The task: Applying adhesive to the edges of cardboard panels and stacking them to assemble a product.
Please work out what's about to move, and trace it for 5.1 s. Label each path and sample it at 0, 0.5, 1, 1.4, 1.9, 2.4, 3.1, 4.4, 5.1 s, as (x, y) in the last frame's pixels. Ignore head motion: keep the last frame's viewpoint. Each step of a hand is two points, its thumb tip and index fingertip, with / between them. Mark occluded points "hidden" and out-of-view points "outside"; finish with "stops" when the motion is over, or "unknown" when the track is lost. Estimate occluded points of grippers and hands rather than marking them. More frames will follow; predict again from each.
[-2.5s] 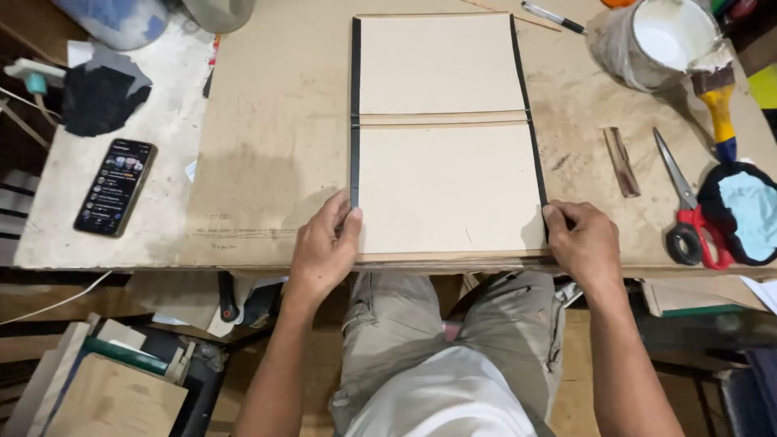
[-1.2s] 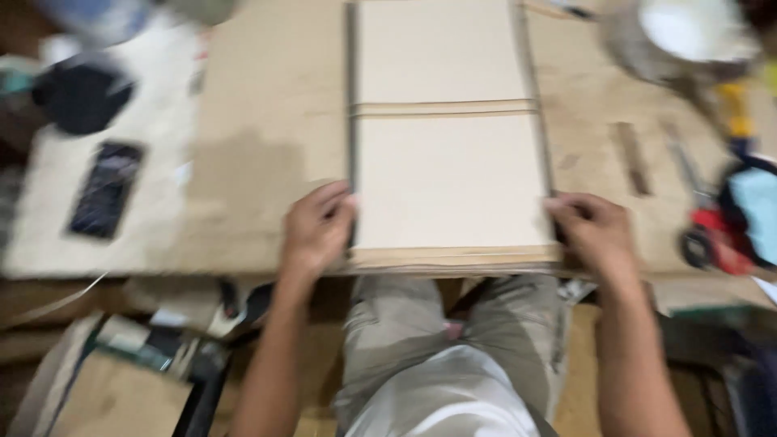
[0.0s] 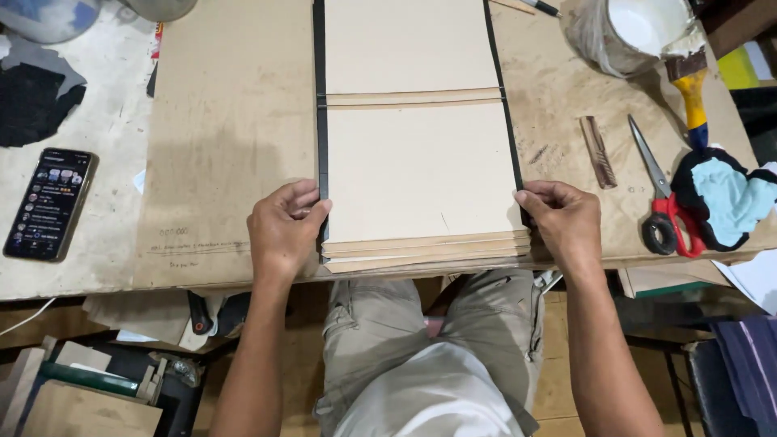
left hand: (327, 204)/(311, 185) (325, 198)/(311, 180) (325, 186)/(311, 167) (326, 192)/(313, 176) (320, 189)/(315, 178) (321, 189)/(315, 178) (327, 192)/(314, 176) (329, 184)/(312, 168) (324, 180)/(307, 169)
right hand: (522, 195)/(529, 187) (528, 188)/(542, 172) (522, 185)/(538, 169) (519, 193)/(533, 178) (522, 184)/(535, 172) (526, 184)/(539, 172) (525, 190)/(539, 177) (517, 180)/(533, 163) (521, 176)/(535, 158)

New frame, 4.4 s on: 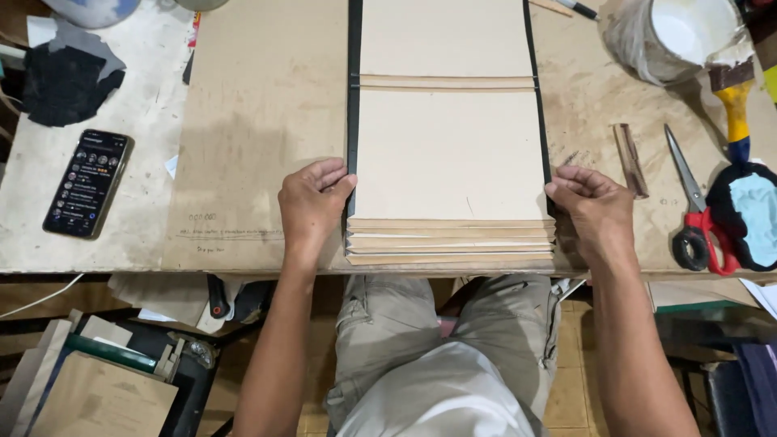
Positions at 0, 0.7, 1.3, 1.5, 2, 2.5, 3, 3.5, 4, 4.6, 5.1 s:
left hand: (356, 180)/(339, 162) (351, 175)/(333, 163) (350, 184)/(330, 161) (348, 180)/(332, 161) (349, 182)/(317, 156) (359, 177)/(342, 150) (356, 178)/(342, 157) (354, 181)/(344, 160) (357, 184)/(342, 161) (361, 190)/(343, 171) (408, 190)/(418, 165)
right hand: (544, 186)/(562, 169) (549, 182)/(565, 164) (544, 190)/(559, 171) (550, 188)/(558, 175) (560, 188)/(575, 164) (546, 177)/(558, 158) (546, 180)/(558, 165) (543, 182)/(557, 167) (543, 185)/(556, 167) (546, 188)/(561, 171) (768, 86)/(726, 102)

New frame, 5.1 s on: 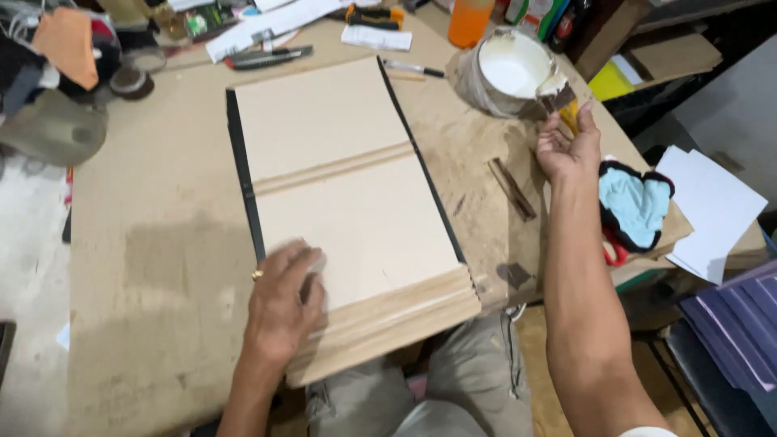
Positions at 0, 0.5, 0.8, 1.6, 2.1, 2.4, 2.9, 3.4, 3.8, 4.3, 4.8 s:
yellow and blue glue brush: (568, 114) (550, 35) (580, 31) (481, 326) (478, 312) (347, 359) (415, 355) (346, 345) (466, 300) (371, 325) (398, 319)
left hand: (318, 278)/(321, 253) (338, 270)/(320, 252) (341, 268)/(318, 253) (352, 292)/(327, 222) (349, 293)/(326, 221) (346, 292)/(324, 222) (351, 293)/(327, 223) (336, 290)/(325, 219) (337, 292)/(325, 221) (337, 297)/(327, 225) (331, 298)/(325, 225)
right hand: (589, 98)/(569, 114) (529, 48)/(553, 53) (567, 28)/(580, 42) (470, 323)/(480, 314) (454, 318)/(463, 308) (361, 359)/(357, 352) (416, 356)/(419, 339) (356, 351)/(357, 334) (462, 296)/(462, 285) (371, 328)/(372, 313) (393, 316)/(400, 304)

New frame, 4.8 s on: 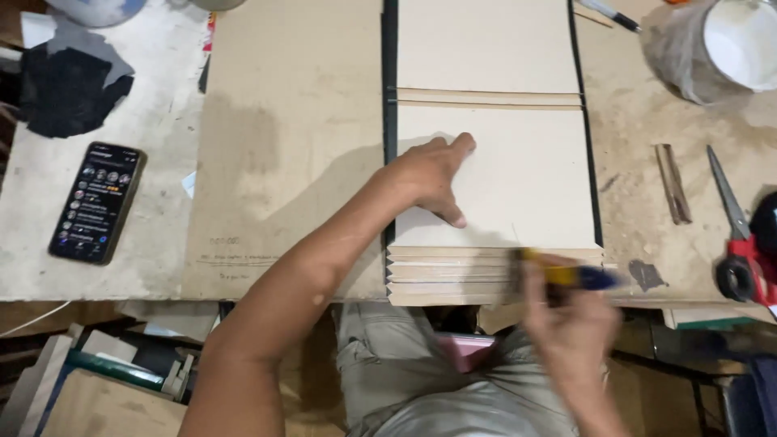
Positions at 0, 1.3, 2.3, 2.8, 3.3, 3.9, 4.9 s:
yellow and blue glue brush: (556, 273) (404, 353) (447, 325) (432, 258) (486, 281) (655, 263) (686, 287)
right hand: (527, 268)/(534, 258) (403, 358)/(393, 337) (450, 317)/(432, 302) (412, 270)/(424, 279) (448, 279)/(451, 262) (610, 266)/(615, 265) (627, 283)/(626, 286)

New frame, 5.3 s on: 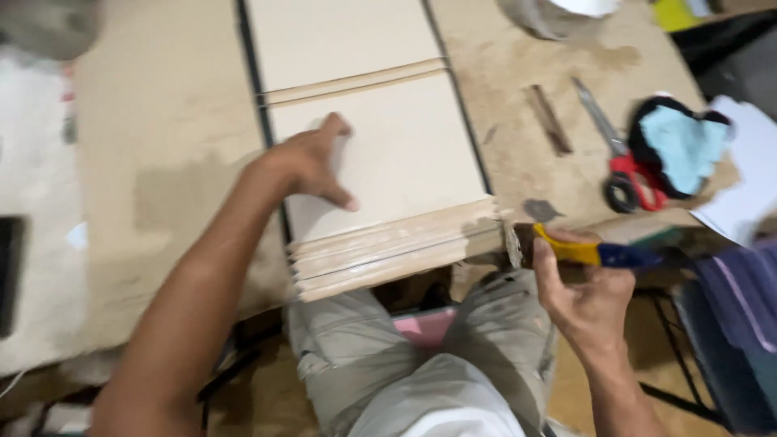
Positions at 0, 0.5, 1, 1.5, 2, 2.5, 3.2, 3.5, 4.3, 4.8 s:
black-edged cardboard book cover: (353, 89) (353, 89) (353, 89) (355, 89) (346, 82) (346, 79) (365, 67) (361, 69) (366, 62) (369, 64)
yellow and blue glue brush: (573, 250) (334, 299) (622, 40) stops
left hand: (346, 208)/(344, 133) (346, 209)/(340, 140) (281, 218)/(261, 199) (282, 212)/(276, 199) (273, 204)/(247, 182) (278, 203)/(253, 184) (300, 201)/(303, 190) (277, 205)/(286, 224) (300, 225)/(294, 238) (291, 142)/(269, 119)
right hand: (534, 244)/(541, 237) (345, 298)/(344, 280) (602, 28)/(583, 44) (484, 166)/(482, 158) (467, 182)/(455, 172) (475, 201)/(462, 196) (461, 135)/(481, 98) (456, 137)/(478, 102) (458, 132)/(480, 99) (484, 109)/(486, 102)

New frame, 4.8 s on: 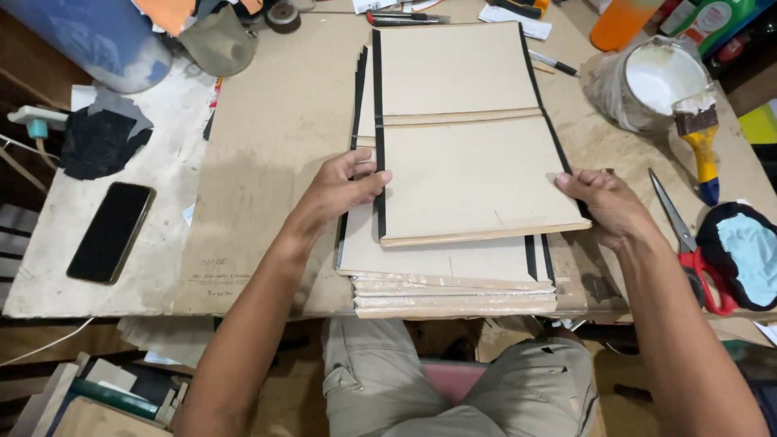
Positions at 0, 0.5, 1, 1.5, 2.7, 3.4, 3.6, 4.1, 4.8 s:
black-edged cardboard book cover: (461, 124) (454, 112) (477, 299) outside (428, 116) (425, 119) (423, 119) (425, 112) (420, 113)
flat brown folding stick: (618, 202) (618, 202) (618, 202) hidden (522, 213) (494, 215) (463, 227) (452, 225) (430, 219)
left hand: (387, 175)/(367, 152) (374, 197)/(373, 181) (337, 296)/(339, 273) (354, 120)/(335, 113) (482, 222)/(479, 191) (451, 200)/(475, 177) (436, 191)/(458, 163) (419, 230)/(421, 199) (384, 231)/(396, 202)
right hand: (557, 180)/(560, 174) (519, 204)/(520, 187) (555, 265)/(547, 245) (548, 129)/(554, 122) (521, 228)/(515, 220) (492, 252)/(494, 238) (474, 254)/(470, 238) (466, 252)/(457, 228) (437, 251)/(431, 226)

